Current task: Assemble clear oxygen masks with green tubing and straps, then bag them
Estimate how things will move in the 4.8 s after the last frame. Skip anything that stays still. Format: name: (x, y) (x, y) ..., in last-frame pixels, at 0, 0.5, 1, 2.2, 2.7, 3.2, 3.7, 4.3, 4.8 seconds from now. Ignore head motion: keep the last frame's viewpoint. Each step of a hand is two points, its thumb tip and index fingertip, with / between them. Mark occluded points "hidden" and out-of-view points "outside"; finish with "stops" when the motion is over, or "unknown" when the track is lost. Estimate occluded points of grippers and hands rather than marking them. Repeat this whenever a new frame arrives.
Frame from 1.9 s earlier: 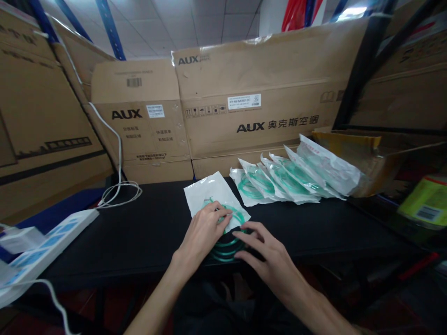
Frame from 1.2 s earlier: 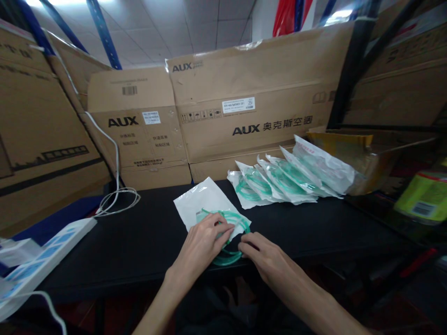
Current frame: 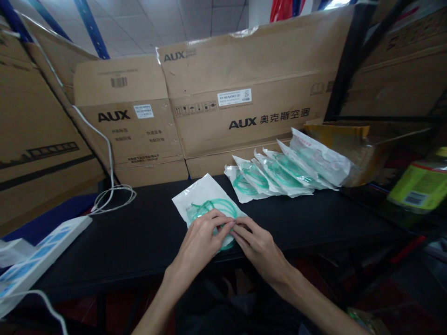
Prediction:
white and clear packaging bag: (210, 208) (211, 210) (213, 209) (210, 214) (211, 213) (209, 217) (217, 215) (217, 213) (221, 168)
oxygen mask with green tubing: (215, 220) (214, 222) (216, 217) (212, 215) (212, 213) (212, 209) (220, 207) (221, 204) (219, 161)
left hand: (233, 223)/(238, 225) (228, 224)/(236, 226) (228, 228)/(235, 225) (210, 254)/(221, 237) (207, 243)/(219, 231) (213, 236)/(224, 230) (224, 245)/(235, 233) (208, 199)/(206, 210) (212, 167)/(214, 168)
right hand: (235, 233)/(227, 231) (230, 248)/(229, 246) (233, 245)/(227, 244) (226, 228)/(225, 230) (227, 226)/(221, 228) (219, 235)/(215, 239) (230, 234)/(223, 234) (222, 243)/(220, 251) (242, 171)/(239, 168)

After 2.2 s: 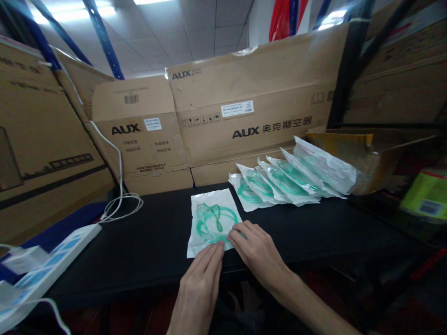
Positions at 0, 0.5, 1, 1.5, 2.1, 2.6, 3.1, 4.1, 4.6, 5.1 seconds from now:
white and clear packaging bag: (215, 222) (215, 221) (214, 226) (222, 223) (222, 221) (228, 175) (260, 170) (318, 151) (337, 150) (342, 159)
oxygen mask with green tubing: (217, 223) (217, 221) (216, 218) (225, 215) (225, 212) (223, 169) (255, 167) hidden hidden hidden
left hand: (216, 263)/(226, 246) (212, 253)/(224, 240) (217, 245)/(229, 239) (229, 255)/(240, 243) (213, 207)/(211, 218) (216, 175)/(218, 176) (233, 173)/(242, 178) (228, 185)/(228, 185) (240, 198)/(235, 187) (242, 200)/(240, 187)
right hand: (231, 236)/(229, 239) (232, 235)/(226, 237) (224, 244)/(220, 248) (235, 243)/(228, 243) (227, 252)/(225, 261) (245, 179)/(242, 176) (276, 178)/(271, 169) (345, 140)/(324, 152) (325, 165)/(322, 161) (308, 152)/(305, 152)

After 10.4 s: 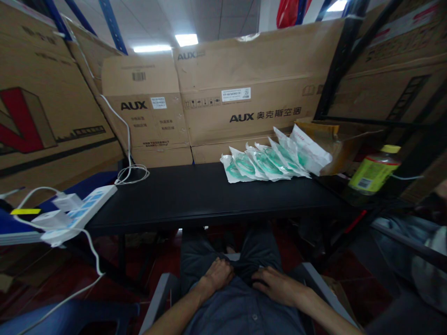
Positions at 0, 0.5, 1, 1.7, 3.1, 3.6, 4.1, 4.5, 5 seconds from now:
white and clear packaging bag: (235, 170) (235, 170) (235, 170) (235, 170) (235, 170) (231, 168) (222, 181) (212, 195) (209, 188)
oxygen mask with green tubing: (235, 171) (235, 171) (235, 171) (235, 171) (235, 171) (232, 169) (222, 181) (211, 194) (210, 191)
left hand: (234, 279)/(233, 271) (234, 278)/(232, 272) (231, 262)/(227, 261) (222, 255)/(222, 249) unknown
right hand: (256, 285)/(249, 282) (256, 285)/(249, 283) (256, 284)/(250, 280) (267, 281)/(258, 270) (230, 263)/(224, 266) (241, 173)/(244, 166) (238, 178)/(240, 173) (239, 194)/(239, 209) (236, 198)/(230, 196)

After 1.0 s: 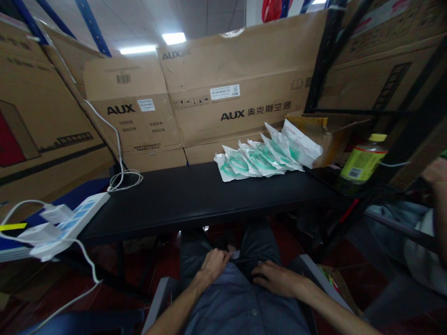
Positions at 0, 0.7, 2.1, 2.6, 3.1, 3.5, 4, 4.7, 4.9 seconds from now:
white and clear packaging bag: (228, 168) (228, 168) (228, 168) (225, 167) (216, 180) (206, 195) (203, 189) (203, 193) (202, 193)
oxygen mask with green tubing: (229, 169) (229, 169) (229, 169) (226, 168) (216, 181) (206, 195) (205, 191) stops
left hand: (231, 261)/(227, 260) (221, 255)/(221, 248) unknown
right hand: (256, 280)/(250, 277) (266, 276)/(258, 266) (228, 263)/(222, 266) (234, 171)/(237, 164) (232, 176)/(234, 171) (233, 193)/(234, 208) (229, 197)/(224, 196) (225, 198)/(225, 193) (224, 199)/(222, 192)

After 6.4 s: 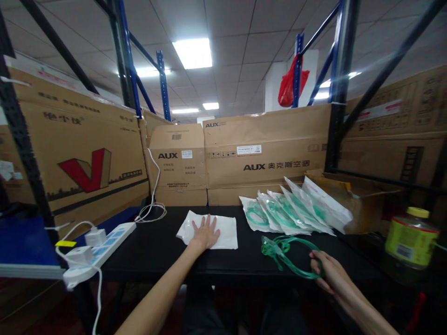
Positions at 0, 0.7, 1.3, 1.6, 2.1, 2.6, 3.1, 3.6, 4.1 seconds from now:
white and clear packaging bag: (210, 231) (218, 219) (223, 218) (222, 217) (223, 217) (223, 213) stops
oxygen mask with green tubing: (290, 255) (292, 257) (293, 257) (291, 256) (290, 257) (291, 258) (265, 251) (232, 245) (232, 244)
left hand: (222, 230)/(215, 221) (234, 215)/(229, 210) (224, 219)/(214, 212) (207, 209)/(201, 207) (204, 225)/(204, 222) (209, 222)/(208, 218) (207, 221)/(206, 218) (215, 215)/(218, 213) (226, 253)/(228, 249)
right hand: (309, 248)/(310, 255) (312, 251)/(312, 257) (312, 251)/(313, 257) (312, 251)/(313, 257) (313, 251)/(312, 258) (312, 251)/(312, 257) (283, 238)/(282, 244) (250, 231)/(247, 235) (235, 251)/(235, 248)

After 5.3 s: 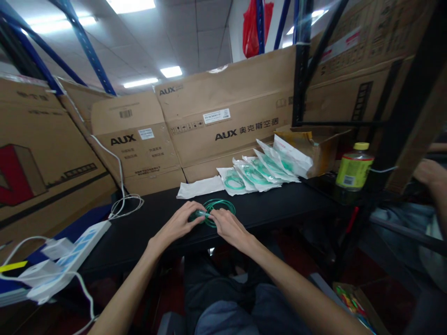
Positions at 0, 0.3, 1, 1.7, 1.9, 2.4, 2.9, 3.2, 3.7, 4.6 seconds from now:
oxygen mask with green tubing: (214, 213) (212, 215) (211, 212) (208, 212) (208, 212) (209, 211) (221, 208) (224, 207) (225, 207) (217, 207)
left hand: (205, 218)/(206, 214) (205, 215)/(205, 216) (192, 206)/(193, 204) (194, 203)/(192, 207) (201, 208)/(197, 206) (205, 203)/(205, 205) (216, 212)/(217, 216) (221, 217)/(222, 218) (223, 221)/(222, 219) (225, 210)/(226, 211)
right hand: (211, 216)/(210, 220) (210, 217)/(210, 222) (211, 216)/(212, 220) (212, 223)/(213, 222) (213, 222)/(214, 221) (213, 220)/(214, 220) (215, 221)/(214, 216) (220, 220)/(218, 216) (229, 216)/(224, 217) (237, 203)/(234, 203)

